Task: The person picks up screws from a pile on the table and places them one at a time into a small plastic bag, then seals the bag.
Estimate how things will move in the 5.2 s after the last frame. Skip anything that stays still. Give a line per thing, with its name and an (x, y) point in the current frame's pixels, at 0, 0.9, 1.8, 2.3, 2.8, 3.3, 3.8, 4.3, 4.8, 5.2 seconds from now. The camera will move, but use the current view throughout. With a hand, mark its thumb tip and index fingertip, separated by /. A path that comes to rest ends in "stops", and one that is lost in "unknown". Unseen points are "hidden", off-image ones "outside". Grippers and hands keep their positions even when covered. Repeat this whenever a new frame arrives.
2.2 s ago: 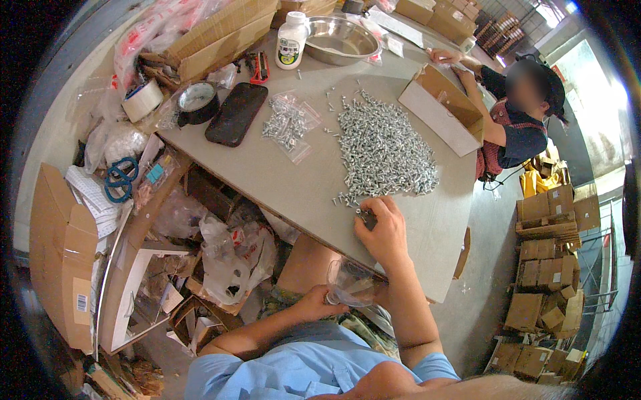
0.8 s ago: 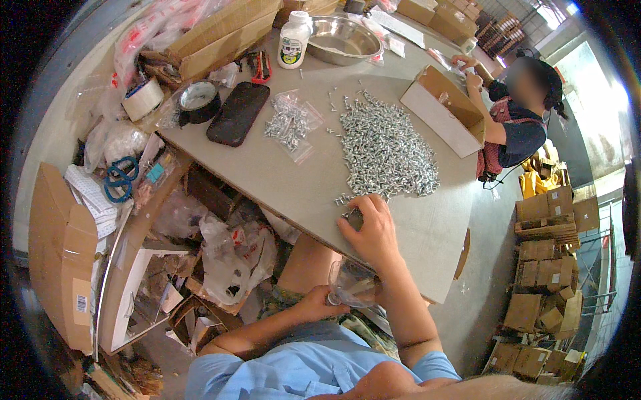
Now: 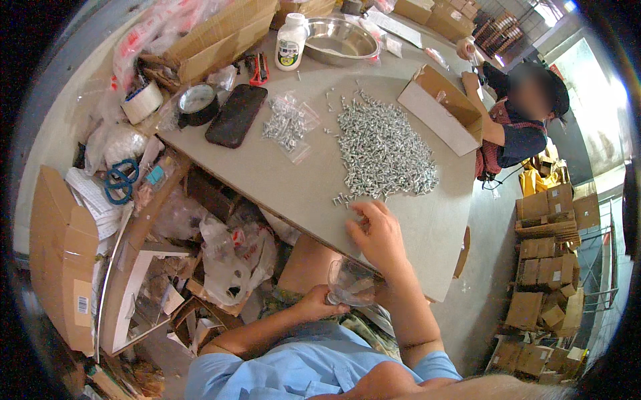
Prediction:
small clear plastic zip bag: (335, 297) (334, 295) (310, 300) (343, 288) (356, 261) (441, 109) hidden hidden hidden hidden
small clear plastic zip bag: hidden hidden hidden hidden hidden hidden (429, 107) (415, 144) (343, 251) (278, 280)
handful of small silver screws: (361, 222) (370, 276) hidden hidden hidden hidden hidden hidden hidden hidden
left hand: (347, 312)/(346, 301) (343, 306)/(342, 294) (328, 322)/(334, 285) (339, 287)/(339, 282) (335, 244)/(332, 242) (306, 175)/(298, 161) (302, 178)/(295, 168) (328, 191)/(320, 174) (331, 242)/(334, 237) (280, 255)/(271, 264)
right hand: (350, 225)/(353, 216) (359, 277)/(359, 272) (323, 311)/(319, 303) (352, 293)/(353, 285) (374, 270)/(374, 264) (447, 113)/(448, 111) (436, 111)/(433, 110) (423, 164)/(421, 158) (396, 205)/(416, 174) (371, 255)/(390, 219)

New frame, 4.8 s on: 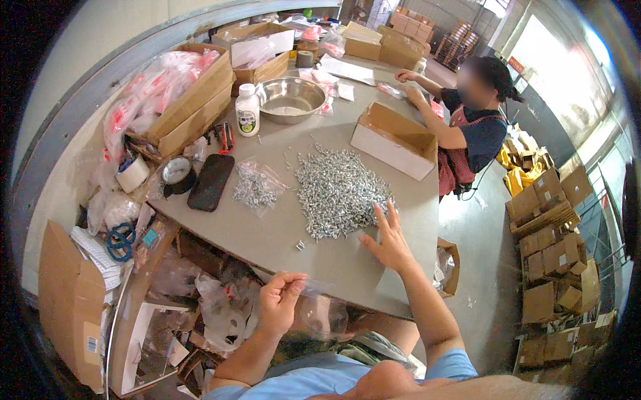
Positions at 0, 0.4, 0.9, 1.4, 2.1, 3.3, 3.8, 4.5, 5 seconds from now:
small clear plastic zip bag: (312, 288) (262, 319) (286, 326) (312, 330) (316, 332) (318, 331) stops
handful of small silver screws: hidden hidden (346, 251) (349, 273) (349, 271) (352, 297) hidden hidden hidden
handful of small silver screws: hidden hidden hidden hidden hidden (334, 271) (332, 267) (325, 251) (323, 256)
left hand: (300, 281)/(303, 277) (260, 298)/(254, 306) (288, 323)/(287, 322) (324, 338)/(319, 330) (329, 340)/(326, 334) (329, 341)/(326, 336) stops
right hand: (361, 240)/(375, 209) (345, 289)/(357, 254) (331, 283)/(348, 248) (357, 290)/(363, 268) (359, 277)/(361, 269) (346, 298)/(348, 291) (327, 269)/(333, 255) (320, 262)/(328, 241) (315, 256)/(318, 247)

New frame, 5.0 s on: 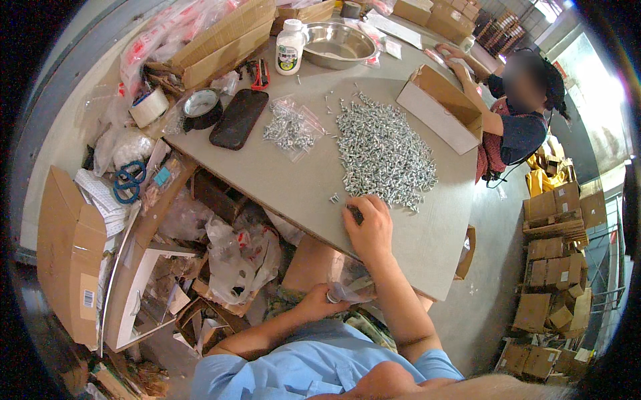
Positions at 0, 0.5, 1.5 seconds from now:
handful of small silver screws: (356, 213) (364, 260) (372, 275)
right hand: (347, 212)/(353, 203) (360, 258)/(357, 252) (362, 278)/(364, 272)

